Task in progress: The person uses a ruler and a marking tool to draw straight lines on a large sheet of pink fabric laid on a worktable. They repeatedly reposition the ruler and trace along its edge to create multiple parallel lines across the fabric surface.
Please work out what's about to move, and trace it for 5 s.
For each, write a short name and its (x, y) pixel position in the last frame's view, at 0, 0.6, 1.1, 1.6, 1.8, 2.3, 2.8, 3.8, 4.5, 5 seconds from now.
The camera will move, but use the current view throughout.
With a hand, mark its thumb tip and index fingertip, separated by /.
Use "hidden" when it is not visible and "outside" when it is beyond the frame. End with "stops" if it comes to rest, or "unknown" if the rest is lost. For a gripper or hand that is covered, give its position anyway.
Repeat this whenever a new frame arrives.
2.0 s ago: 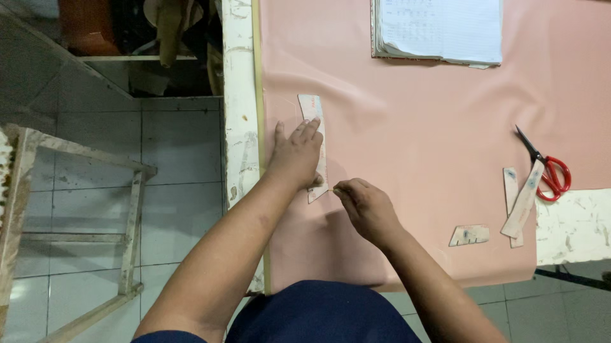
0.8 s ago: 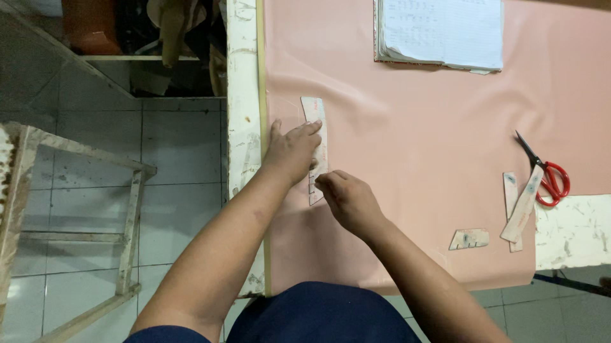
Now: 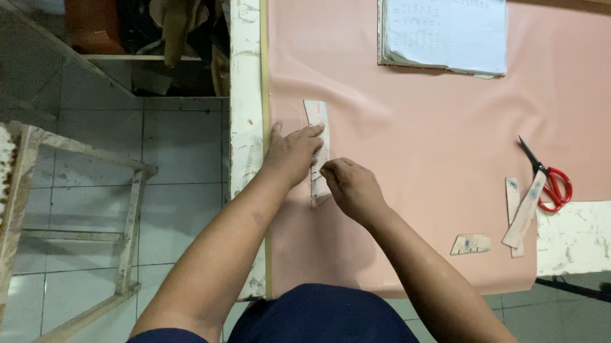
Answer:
long notched cardboard template ruler: (321, 152) (321, 152) (317, 158) (356, 130) (373, 151) (339, 152) (333, 154) stops
thin marking tool: (321, 174) (318, 165) (340, 156) hidden hidden hidden hidden hidden hidden hidden
left hand: (309, 156)/(318, 147) (312, 148)/(321, 146) (305, 157)/(314, 141) (290, 153)/(295, 128) (302, 161)/(299, 137) (320, 176)/(320, 145) (324, 180)/(323, 150) (326, 181)/(323, 149) (326, 180)/(324, 149) (336, 195)/(334, 166)
right hand: (324, 173)/(326, 170) (318, 167)/(319, 164) (328, 156)/(333, 150) (364, 138)/(359, 137) (405, 147)/(389, 144) (349, 162)/(355, 147) (345, 184)/(346, 156) (344, 185)/(345, 155) (344, 185)/(345, 156) (352, 142)/(349, 138)

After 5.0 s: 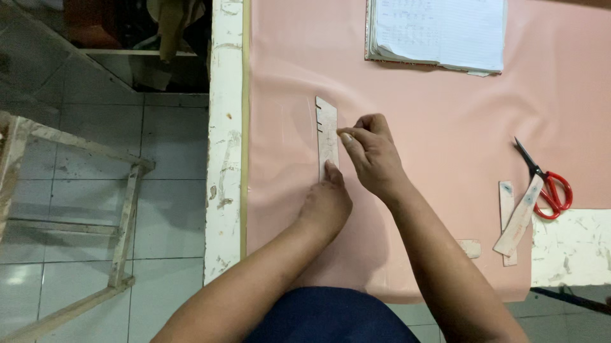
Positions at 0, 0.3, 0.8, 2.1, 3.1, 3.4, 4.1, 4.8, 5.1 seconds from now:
thin marking tool: hidden (320, 159) (325, 127) (332, 108) (339, 104) (349, 112) (347, 207) (324, 196) (348, 176)
left hand: (330, 195)/(328, 165) (337, 205)/(338, 194) (345, 192)/(330, 163) (341, 200)/(337, 182) (335, 192)/(336, 177) (332, 186)/(338, 174) (328, 194)/(333, 156) (323, 175)/(329, 160) (317, 166)/(329, 153)
right hand: (344, 140)/(342, 137) (318, 157)/(322, 157) (327, 127)/(328, 127) (332, 107)/(335, 105) (343, 104)/(344, 102) (351, 108)/(353, 107) (352, 212)/(353, 208) (326, 199)/(326, 195) (347, 176)/(346, 178)

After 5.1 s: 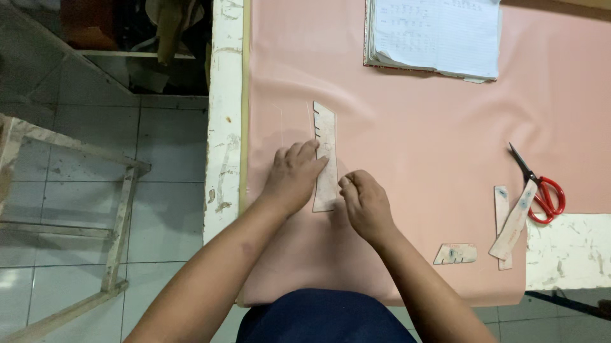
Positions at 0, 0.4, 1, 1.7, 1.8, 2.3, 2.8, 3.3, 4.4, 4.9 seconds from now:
long notched cardboard template ruler: (327, 157) (329, 158) (355, 164) (344, 158) stops
thin marking tool: (346, 180) hidden hidden hidden hidden hidden hidden hidden (340, 162) (337, 136)
left hand: (315, 170)/(326, 157) (330, 184)/(314, 174) (335, 177)/(330, 135) (335, 193)/(336, 156) (333, 201)/(334, 157) (334, 202)/(336, 156) (334, 200)/(336, 155) (335, 201)/(336, 155) (348, 209)/(338, 180) (345, 206)/(344, 189)
right hand: (344, 180)/(343, 182) (358, 195)/(345, 191) (364, 187)/(362, 185) (356, 195)/(355, 177) (355, 196)/(354, 177) (354, 198)/(354, 177) (355, 199)/(354, 177) (355, 199)/(355, 177) (340, 162)/(345, 163) (338, 137)/(344, 137)

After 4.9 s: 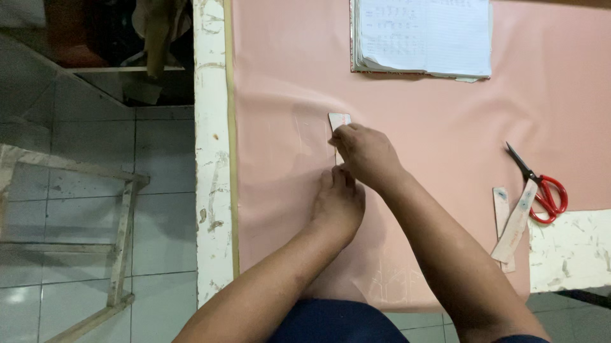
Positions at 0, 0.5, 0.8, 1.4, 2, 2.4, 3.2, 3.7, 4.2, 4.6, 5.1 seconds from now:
long notched cardboard template ruler: (344, 165) (346, 167) (347, 168) (344, 166) (342, 164) (343, 164) (343, 164) (343, 165) (337, 165) (373, 160) (384, 157)
thin marking tool: (332, 141) (332, 109) (355, 112) (365, 205) (343, 225) (340, 212) (342, 195) (341, 181) hidden hidden hidden
left hand: (344, 211)/(343, 192) (347, 196)/(347, 158) (349, 187)/(350, 164) (343, 204)/(343, 160) (341, 204)/(343, 155) (337, 189)/(341, 159) (333, 170)/(342, 159) (333, 164)/(343, 156) (326, 174)/(326, 145) (323, 170)/(328, 147) (332, 182)/(335, 152)
right hand: (333, 142)/(339, 142) (335, 107)/(338, 107) (357, 106)/(362, 106) (370, 208)/(372, 206) (346, 231)/(347, 226) (345, 218)/(346, 211) (344, 197)/(348, 194) (343, 182)/(346, 179) (337, 162)/(353, 156) (397, 159)/(388, 147) (364, 207)/(392, 176)

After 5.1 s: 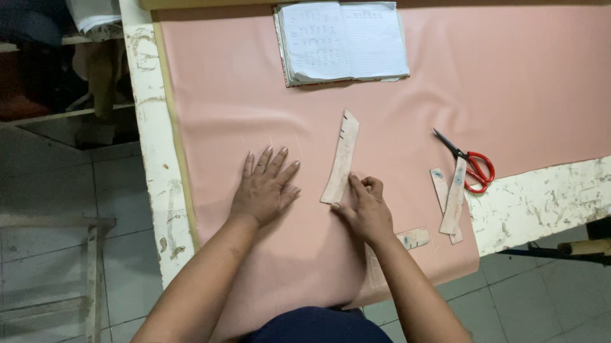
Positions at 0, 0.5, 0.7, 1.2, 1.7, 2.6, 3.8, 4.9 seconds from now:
long notched cardboard template ruler: (343, 159) (311, 166) (307, 168) (321, 166) (323, 170) (315, 174) (314, 168) (314, 165)
left hand: (299, 191)/(296, 162) (289, 159)/(283, 130) (282, 167)/(276, 142) (310, 189)/(303, 153) (319, 191)/(306, 151) (309, 199)/(305, 169) (310, 198)/(305, 168) (302, 187)/(309, 171)
right hand: (333, 208)/(354, 175) (326, 213)/(327, 179) (324, 214)/(324, 181) (341, 204)/(339, 179) (340, 211)/(339, 185) (334, 216)/(332, 189) (329, 209)/(328, 183) (333, 209)/(331, 182)

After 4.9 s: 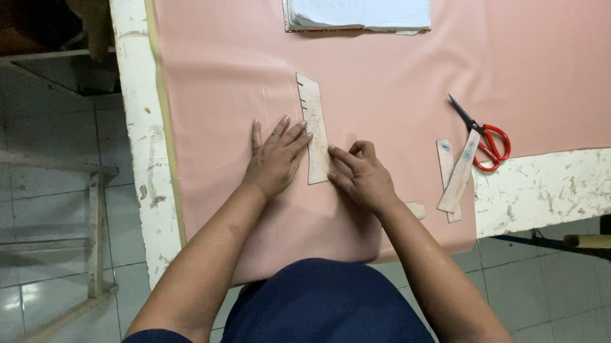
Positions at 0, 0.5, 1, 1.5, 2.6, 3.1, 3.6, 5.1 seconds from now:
thin marking tool: hidden hidden hidden (320, 123) (320, 114) (311, 108) (311, 97) (333, 121)
left hand: (302, 151)/(312, 135) (311, 180)/(310, 134) (315, 181)/(312, 135) (322, 188)/(319, 164) (331, 175)/(328, 157) (323, 169)/(322, 142) (326, 183)/(324, 138) (320, 163)/(326, 133)
right hand: (332, 177)/(332, 149) (332, 178)/(331, 151) (336, 180)/(334, 153) (323, 122)/(325, 121) (320, 114)/(322, 112) (313, 107)/(316, 105) (313, 100)/(316, 99) (336, 124)/(338, 119)

